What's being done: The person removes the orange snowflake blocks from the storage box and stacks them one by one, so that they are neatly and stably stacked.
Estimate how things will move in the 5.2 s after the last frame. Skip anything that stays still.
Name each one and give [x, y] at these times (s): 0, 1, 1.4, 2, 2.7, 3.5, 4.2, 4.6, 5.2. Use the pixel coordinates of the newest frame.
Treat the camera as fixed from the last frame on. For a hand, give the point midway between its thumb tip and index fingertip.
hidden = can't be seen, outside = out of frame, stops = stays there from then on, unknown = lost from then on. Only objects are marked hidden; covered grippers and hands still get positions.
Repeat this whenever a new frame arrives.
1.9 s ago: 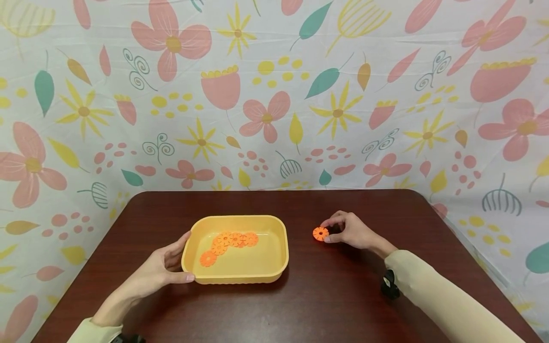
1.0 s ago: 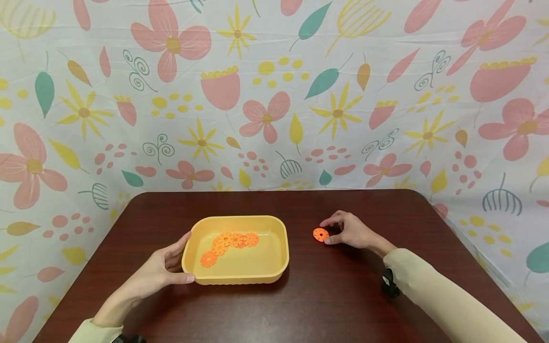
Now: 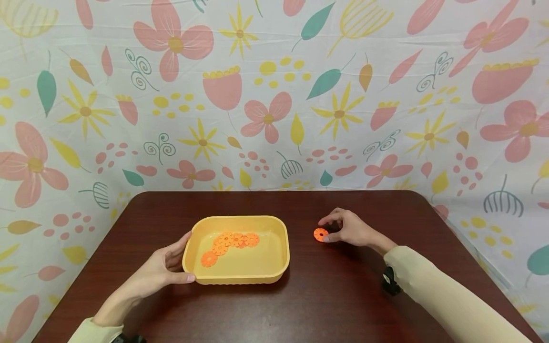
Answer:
orange snowflake block: [252, 240] [252, 240] [252, 240] [252, 240] [252, 240] [253, 240] [247, 247] [239, 255] [239, 256]
right hand: [330, 233] [290, 228] [266, 237] [256, 244] [256, 245] [259, 243] [257, 247] [250, 256] [249, 258]

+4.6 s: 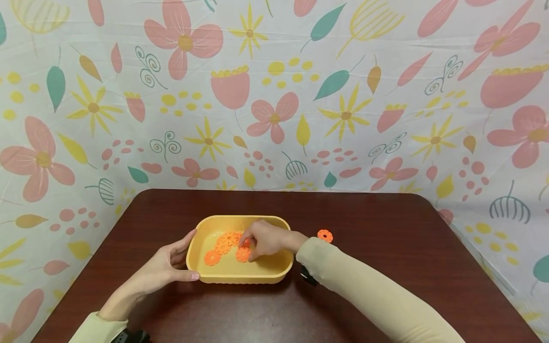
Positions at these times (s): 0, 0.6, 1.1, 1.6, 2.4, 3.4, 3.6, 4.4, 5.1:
orange snowflake block: [243, 254] [243, 256] [244, 255] [246, 256] [245, 254] [262, 241] [269, 239] [311, 229] [326, 233]
right hand: [254, 256] [253, 258] [255, 258] [254, 259] [254, 258] [270, 243] [277, 240] [320, 231] [335, 233]

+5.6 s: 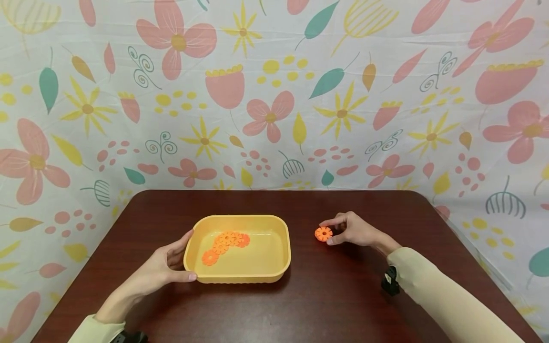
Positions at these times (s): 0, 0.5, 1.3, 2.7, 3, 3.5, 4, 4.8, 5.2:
right hand: [332, 234] [331, 233] [332, 234] [296, 224] [272, 231] [250, 241] [247, 243] [246, 246] [246, 250]

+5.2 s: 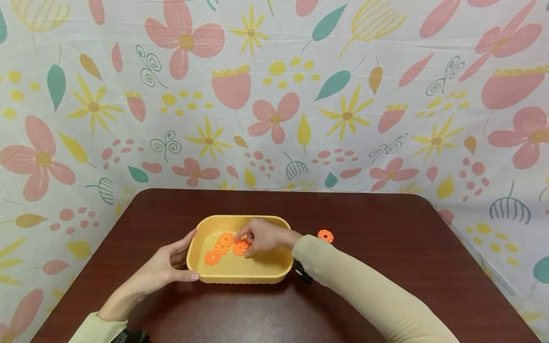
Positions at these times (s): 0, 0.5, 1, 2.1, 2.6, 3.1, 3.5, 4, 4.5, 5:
orange snowflake block: [240, 248] [240, 249] [240, 248] [239, 246] [248, 239] [273, 232] [297, 228] [317, 228] [329, 230] [331, 232]
right hand: [249, 251] [249, 250] [249, 251] [248, 247] [257, 239] [283, 233] [306, 229] [327, 230] [340, 230] [341, 233]

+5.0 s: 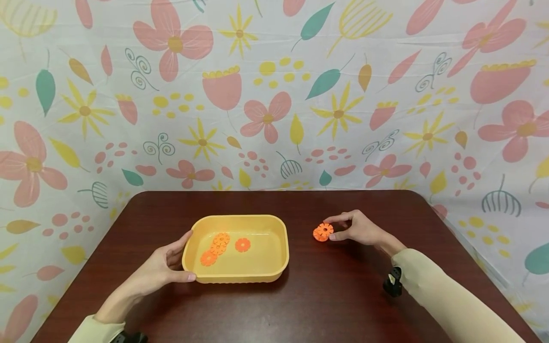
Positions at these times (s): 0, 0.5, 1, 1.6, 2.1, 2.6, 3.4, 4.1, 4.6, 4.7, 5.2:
right hand: [336, 231] [333, 232] [332, 233] [331, 234] [330, 233] [324, 229] [288, 233] [256, 246] [248, 250] stops

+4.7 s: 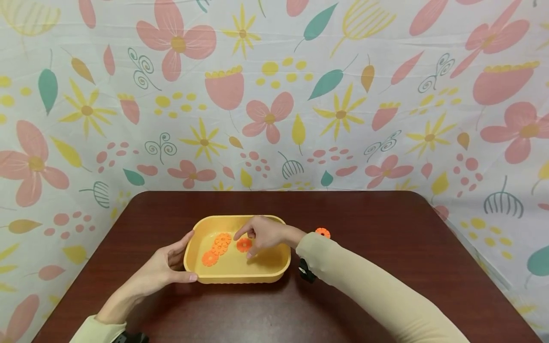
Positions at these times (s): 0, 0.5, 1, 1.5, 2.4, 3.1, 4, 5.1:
orange snowflake block: [244, 245] [244, 245] [245, 245] [235, 253] [235, 259] [235, 258] [236, 255] [243, 242]

